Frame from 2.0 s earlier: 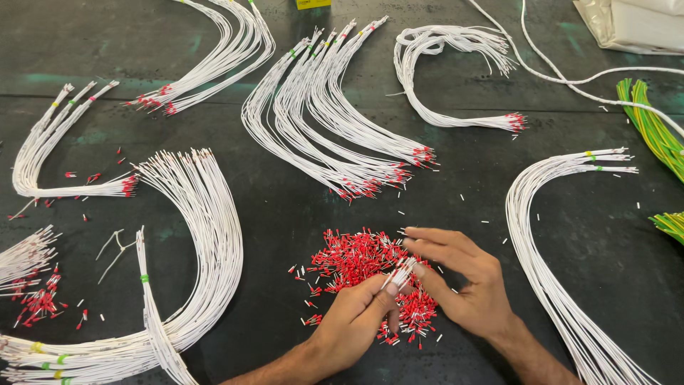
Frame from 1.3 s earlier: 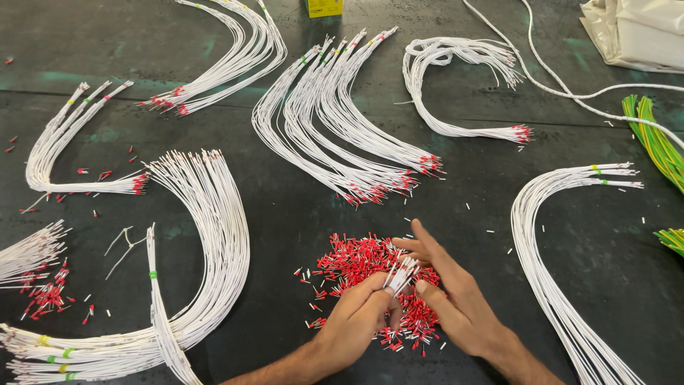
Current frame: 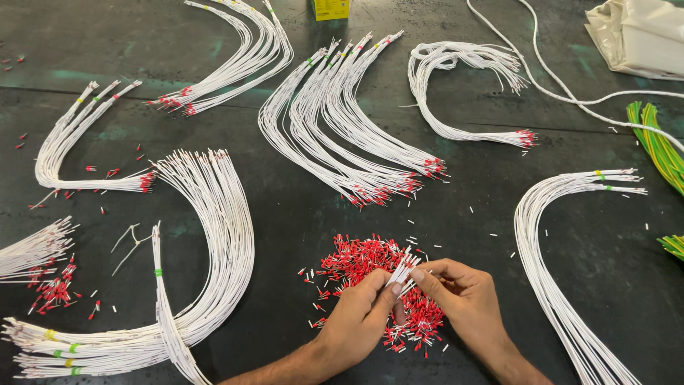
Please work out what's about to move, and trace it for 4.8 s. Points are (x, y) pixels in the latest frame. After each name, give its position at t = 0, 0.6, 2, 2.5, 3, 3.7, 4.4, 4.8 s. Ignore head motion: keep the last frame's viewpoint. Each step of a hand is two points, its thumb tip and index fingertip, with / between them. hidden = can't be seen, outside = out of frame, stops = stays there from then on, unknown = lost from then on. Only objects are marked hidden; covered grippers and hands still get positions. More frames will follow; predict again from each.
bundle of white wires: (400, 275) (396, 272) (396, 273) (396, 271) (392, 267) (398, 271) (409, 275) (386, 281)
left hand: (395, 286)/(399, 299) (392, 283)/(395, 295) (394, 292)/(395, 295) (394, 284)/(393, 291) (389, 281)/(387, 291) (397, 285)/(399, 294) (406, 291)/(401, 303) (393, 290)/(388, 298)
right hand: (420, 276)/(413, 275) (423, 269)/(415, 265) (419, 273)/(411, 274) (424, 266)/(418, 267) (421, 269)/(412, 266) (418, 273)/(411, 272) (426, 273)/(419, 271) (421, 294)/(420, 291)

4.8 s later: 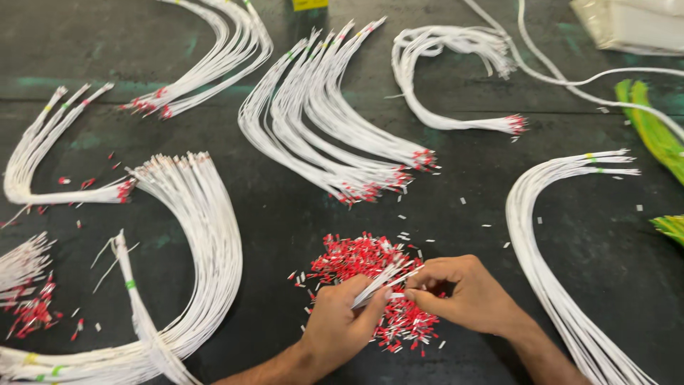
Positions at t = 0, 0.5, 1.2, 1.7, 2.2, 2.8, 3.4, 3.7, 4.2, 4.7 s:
bundle of white wires: (376, 286) (372, 280) (358, 262) (389, 288) (386, 294) (391, 299) (392, 297) (399, 310) (398, 306) (402, 311)
left hand: (384, 294)/(378, 303) (376, 287)/(370, 293) (358, 278)/(364, 283) (376, 305)/(386, 316) (381, 311)/(381, 316) (382, 313)/(388, 315) (381, 313)/(389, 318) (386, 322)/(391, 325) (382, 319)/(388, 324) (387, 323)/(395, 327)
right hand: (413, 296)/(412, 294) (399, 293)/(393, 281) (413, 320)/(408, 314) (414, 289)/(406, 284) (451, 257)/(444, 257) (427, 291)/(427, 286) (417, 291)/(404, 271) (420, 307)/(404, 293) (487, 260)/(471, 242) (428, 297)/(427, 291)

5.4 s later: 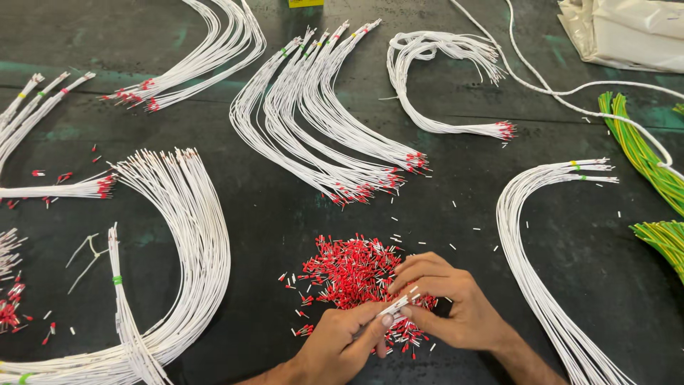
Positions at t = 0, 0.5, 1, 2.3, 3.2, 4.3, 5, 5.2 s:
bundle of white wires: (394, 308) (389, 306) (395, 320) (403, 326) (404, 316) (369, 275) (366, 287) (360, 284)
left hand: (386, 321)/(401, 312) (377, 319)/(395, 311) (378, 326)/(391, 317) (388, 337)/(389, 346) (388, 324)/(388, 329) (352, 288)/(360, 273) (351, 310)/(358, 308) (350, 311)/(354, 305)
right hand: (406, 315)/(400, 301) (409, 310)/(404, 298) (464, 265)/(459, 256) (433, 295)/(434, 290) (427, 296)/(422, 289) (410, 290)/(395, 275) (402, 274)/(398, 263) (405, 274)/(398, 265)

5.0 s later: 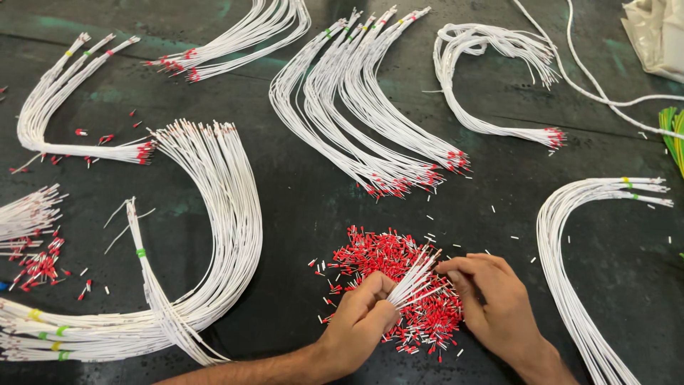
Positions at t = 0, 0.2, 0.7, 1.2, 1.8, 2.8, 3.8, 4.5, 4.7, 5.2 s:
bundle of white wires: (409, 284) (403, 281) (401, 282) (402, 282) (396, 278) (406, 285) (397, 277) (412, 284) stops
red wire ferrule: hidden (442, 280) (444, 278) (442, 279) (427, 275) (445, 284) hidden hidden hidden hidden
left hand: (392, 306)/(398, 305) (391, 307)/(394, 302) (390, 307)/(394, 298) (390, 306)/(396, 299) (385, 302)/(389, 295) (396, 304)/(397, 302) (387, 304)/(388, 295) (403, 306)/(407, 293) (402, 307)/(403, 296) (401, 308)/(403, 300)
right hand: (450, 276)/(446, 265) (452, 277)/(445, 266) (459, 282)/(452, 272) (457, 282)/(449, 272) (439, 289)/(430, 279) (460, 288)/(453, 272) (416, 313)/(416, 291) (454, 295)/(461, 286) (464, 283)/(461, 259) (466, 284)/(454, 275)

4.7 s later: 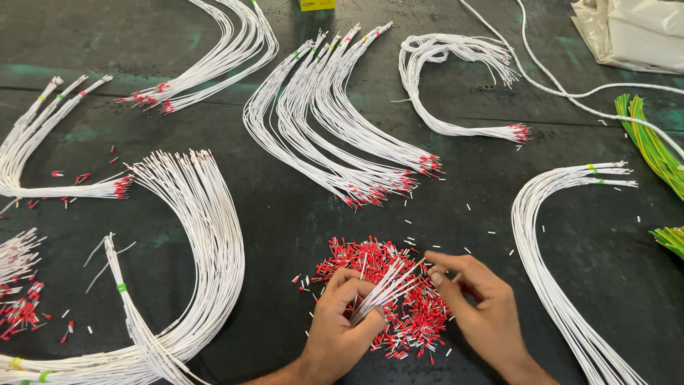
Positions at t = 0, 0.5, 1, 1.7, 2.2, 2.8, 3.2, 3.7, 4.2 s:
red wire ferrule: (429, 275) (423, 279) (410, 288) hidden hidden hidden hidden hidden hidden
right hand: (436, 282)/(431, 260) (437, 283)/(427, 275) (425, 294)/(416, 287) (415, 304)/(413, 292) (412, 313)/(408, 297) (421, 293)/(424, 277) (431, 282)/(422, 266) (438, 279)/(428, 267) (436, 282)/(429, 267)

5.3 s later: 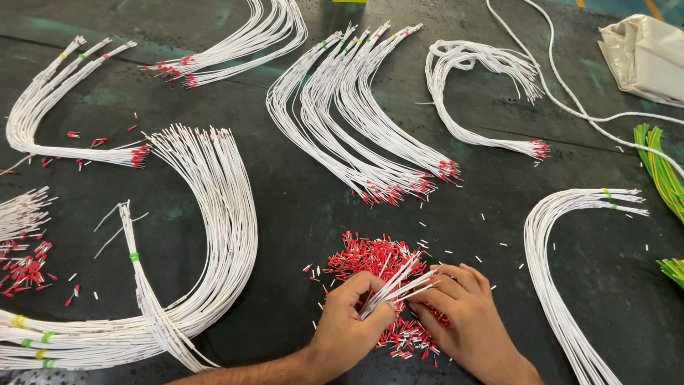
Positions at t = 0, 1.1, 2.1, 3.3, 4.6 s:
red wire ferrule: hidden (433, 276) (444, 279) (454, 273) hidden
left hand: (389, 308)/(389, 305) (388, 310)/(384, 302) (392, 312)/(389, 306) (397, 304)/(399, 289) (385, 301)/(385, 299)
right hand: (415, 311)/(414, 294) (440, 294)/(436, 278) (457, 287)/(448, 270) (467, 279)/(458, 267) (443, 291)/(449, 272)

